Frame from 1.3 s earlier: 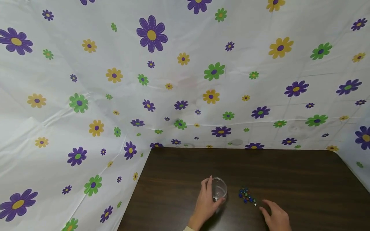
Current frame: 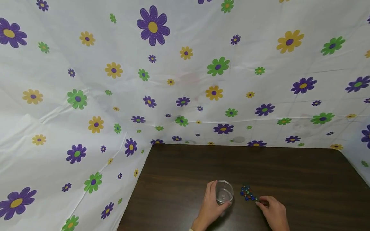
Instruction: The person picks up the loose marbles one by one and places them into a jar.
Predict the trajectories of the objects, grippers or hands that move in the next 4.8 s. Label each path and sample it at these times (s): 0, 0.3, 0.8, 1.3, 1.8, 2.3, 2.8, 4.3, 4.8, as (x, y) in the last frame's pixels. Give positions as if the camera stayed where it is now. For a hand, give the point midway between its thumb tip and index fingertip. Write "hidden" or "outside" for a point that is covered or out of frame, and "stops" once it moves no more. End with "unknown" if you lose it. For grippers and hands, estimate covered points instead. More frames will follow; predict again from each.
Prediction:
small clear greenish marble: (257, 200) (257, 199) (256, 199) (256, 198) (257, 197) (257, 197) (251, 192) (228, 191) (226, 192)
right hand: (261, 204) (261, 203) (260, 203) (259, 203) (262, 202) (261, 201) (255, 194) (232, 191) (232, 192)

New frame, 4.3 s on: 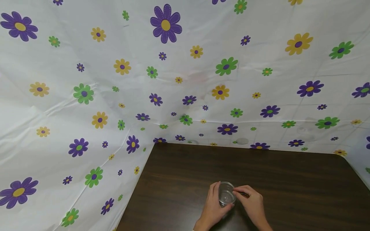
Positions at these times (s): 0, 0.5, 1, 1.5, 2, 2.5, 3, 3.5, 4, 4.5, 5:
small clear greenish marble: (234, 191) (232, 191) (231, 191) (232, 192) (226, 192) stops
right hand: (236, 192) (235, 193) (235, 193) (235, 193) (235, 194) (235, 194) (236, 192) (240, 193) (246, 194) (251, 195) (259, 196)

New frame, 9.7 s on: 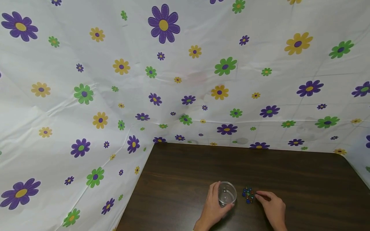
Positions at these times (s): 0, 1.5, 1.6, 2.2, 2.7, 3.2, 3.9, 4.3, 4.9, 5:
dark blue marble: (256, 194) (232, 190) (232, 190) (231, 190) (231, 190) (233, 195) stops
right hand: (260, 196) (236, 191) (236, 191) (235, 191) (235, 191) (236, 191) (237, 191) (241, 189) (259, 189) (263, 190)

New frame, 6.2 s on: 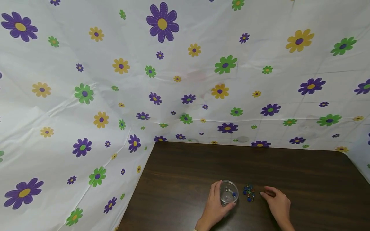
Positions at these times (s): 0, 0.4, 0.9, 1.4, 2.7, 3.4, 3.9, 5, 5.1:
small clear marble: (265, 192) (265, 192) (265, 192) (263, 192) (262, 191) (258, 186) (250, 184) (230, 191) (229, 191)
right hand: (267, 193) (266, 193) (265, 194) (265, 194) (267, 194) (263, 189) (255, 187) (234, 191) (233, 192)

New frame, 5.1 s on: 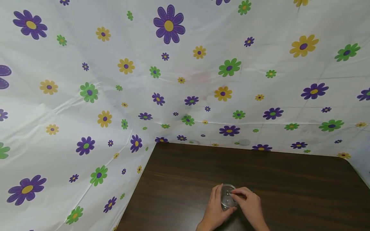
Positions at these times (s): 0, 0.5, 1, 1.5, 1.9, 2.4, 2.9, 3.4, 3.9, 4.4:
right hand: (234, 194) (233, 195) (234, 196) (234, 197) (234, 196) (235, 196) (241, 193) (248, 192) (260, 196) (263, 200)

